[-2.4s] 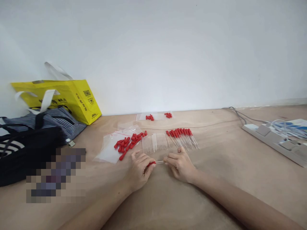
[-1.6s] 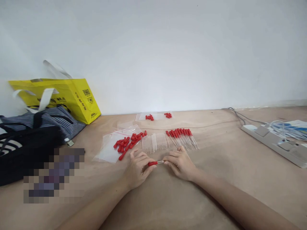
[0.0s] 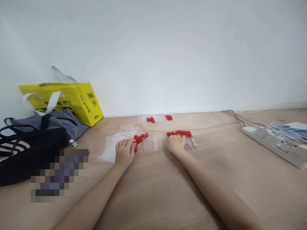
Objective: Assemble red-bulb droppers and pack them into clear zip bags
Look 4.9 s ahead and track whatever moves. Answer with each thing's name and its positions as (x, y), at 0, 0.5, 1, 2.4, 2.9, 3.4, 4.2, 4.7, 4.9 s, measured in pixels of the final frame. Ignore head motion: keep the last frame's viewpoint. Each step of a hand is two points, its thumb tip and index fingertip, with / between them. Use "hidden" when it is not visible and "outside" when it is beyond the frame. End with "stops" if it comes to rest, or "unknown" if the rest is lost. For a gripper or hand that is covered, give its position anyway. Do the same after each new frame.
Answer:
red rubber bulb: (132, 143) (153, 161) (152, 158) (154, 163) (153, 164) (164, 137) (167, 134) stops
clear glass dropper tube: (167, 144) (167, 144) (162, 158) (163, 162) (163, 163) (170, 143) hidden hidden hidden
red rubber bulb: hidden hidden hidden hidden hidden hidden (132, 148) (151, 165) (152, 163)
left hand: (135, 143)/(137, 143) (154, 162)/(156, 161) (153, 160)/(155, 159) (158, 165)/(158, 166) (158, 164)/(157, 166) (147, 154)/(143, 143) (136, 146)/(134, 148) (152, 165)/(154, 162) (154, 163)/(155, 164)
right hand: (170, 141)/(171, 142) (172, 148)/(171, 150) (175, 162)/(163, 157) (166, 162)/(163, 164) (165, 163)/(163, 164) (172, 145)/(169, 144) (169, 140)/(170, 142) (169, 139)/(171, 140) (174, 149)/(173, 152)

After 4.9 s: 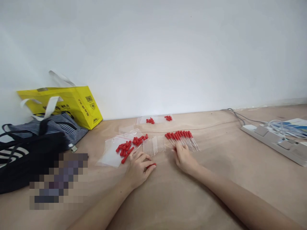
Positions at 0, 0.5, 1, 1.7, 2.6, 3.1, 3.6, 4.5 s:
red rubber bulb: (152, 165) (152, 162) (154, 161) (157, 168) (157, 166) (155, 163) (164, 137) (164, 136)
clear glass dropper tube: (171, 148) (163, 163) (163, 162) (164, 166) (164, 166) (164, 162) (169, 144) hidden
left hand: (154, 165)/(155, 166) (154, 163)/(154, 163) (154, 162)/(157, 161) (158, 167)/(159, 170) (157, 166)/(160, 166) (157, 162)/(157, 165) (136, 151)/(134, 147) (131, 149)/(130, 150)
right hand: (174, 150)/(173, 153) (171, 164)/(165, 164) (170, 165)/(165, 165) (173, 165)/(165, 166) (169, 165)/(165, 167) (166, 163)/(163, 164) (171, 144)/(172, 147) (166, 141)/(167, 142)

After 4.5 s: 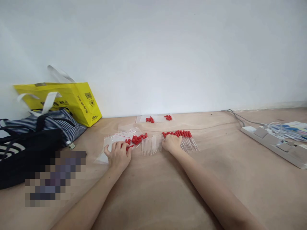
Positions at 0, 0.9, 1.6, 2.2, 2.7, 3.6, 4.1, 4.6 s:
red rubber bulb: (129, 148) (153, 158) (152, 159) (154, 166) (154, 164) (167, 135) hidden hidden
clear glass dropper tube: (162, 144) (163, 158) (161, 161) (163, 165) (163, 164) (172, 142) hidden hidden
left hand: (130, 147)/(129, 149) (151, 160)/(155, 160) (152, 160)/(155, 162) (156, 166)/(158, 168) (158, 167)/(158, 166) (137, 150)/(136, 146) (137, 146)/(137, 143) (148, 134)/(143, 129)
right hand: (165, 141)/(167, 141) (172, 160)/(165, 160) (166, 165)/(161, 164) (169, 165)/(164, 167) (166, 163)/(164, 166) (173, 141)/(172, 141) (167, 141)/(168, 142) (166, 140)/(167, 142)

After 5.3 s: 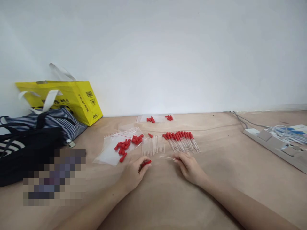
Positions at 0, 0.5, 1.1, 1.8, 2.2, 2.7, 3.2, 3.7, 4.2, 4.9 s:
red rubber bulb: (147, 163) (149, 164) (149, 164) (152, 169) (152, 169) (150, 166) (151, 169) (152, 165) (166, 135) hidden
clear glass dropper tube: (167, 158) (160, 162) (160, 164) (162, 167) (162, 168) (161, 166) (161, 167) (161, 166) (169, 143) hidden
left hand: (149, 165)/(150, 163) (152, 165)/(153, 164) (151, 165)/(152, 166) (153, 169)/(154, 171) (154, 169)/(154, 172) (154, 168)/(155, 167) (155, 169)/(156, 172) (154, 167)/(157, 165) (147, 160)/(147, 151) (152, 133)/(147, 134)
right hand: (177, 160)/(172, 160) (172, 165)/(163, 163) (167, 168)/(162, 168) (173, 167)/(165, 169) (169, 168)/(165, 172) (166, 166)/(162, 169) (165, 167)/(162, 171) (163, 168)/(160, 170) (168, 142)/(168, 141) (165, 142)/(166, 143)

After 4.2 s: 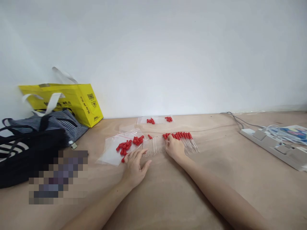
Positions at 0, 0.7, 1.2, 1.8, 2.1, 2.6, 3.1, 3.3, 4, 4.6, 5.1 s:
red rubber bulb: (150, 137) (151, 135) (153, 134) (152, 162) (151, 162) (151, 164) (154, 168) (153, 168) (151, 168) (171, 135) (171, 135)
clear glass dropper tube: hidden hidden (162, 144) (164, 160) (161, 162) (160, 164) (162, 167) (161, 167) (161, 166) (176, 143) (175, 142)
left hand: (148, 160)/(148, 151) (152, 134)/(147, 135) (152, 135)/(151, 136) (151, 163)/(154, 163) (152, 164)/(154, 163) (153, 163)/(155, 166) (156, 168)/(157, 171) (155, 167)/(156, 171) (155, 166)/(156, 169) (144, 155)/(143, 150) (143, 155)/(143, 153)
right hand: (168, 142)/(168, 142) (165, 143)/(166, 144) (165, 143)/(167, 145) (170, 163)/(162, 160) (166, 166)/(158, 162) (165, 167)/(160, 168) (166, 168)/(161, 170) (165, 167)/(160, 170) (164, 165)/(160, 168) (176, 139)/(175, 139) (172, 140)/(173, 142)

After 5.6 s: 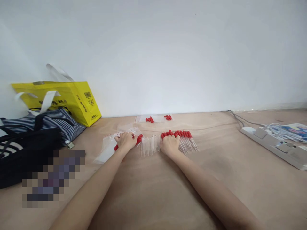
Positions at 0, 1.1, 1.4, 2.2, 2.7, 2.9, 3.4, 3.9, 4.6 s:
red rubber bulb: (133, 136) (151, 166) (152, 162) (151, 165) (151, 169) (150, 167) (151, 164) (176, 135) (176, 136)
clear glass dropper tube: (160, 144) (164, 161) (162, 160) (160, 165) (160, 167) (160, 165) (161, 163) hidden hidden
left hand: (136, 134)/(135, 138) (151, 166)/(153, 166) (151, 163)/(153, 163) (152, 165)/(154, 167) (154, 168)/(155, 171) (154, 166)/(156, 167) (153, 165)/(154, 160) (141, 154)/(140, 147) (137, 152)/(137, 148)
right hand: (164, 142)/(165, 143) (169, 162)/(166, 163) (168, 162)/(163, 163) (168, 166)/(164, 170) (163, 167)/(159, 170) (163, 166)/(159, 167) (164, 163)/(161, 163) (178, 138)/(176, 137) (175, 139)/(176, 138)

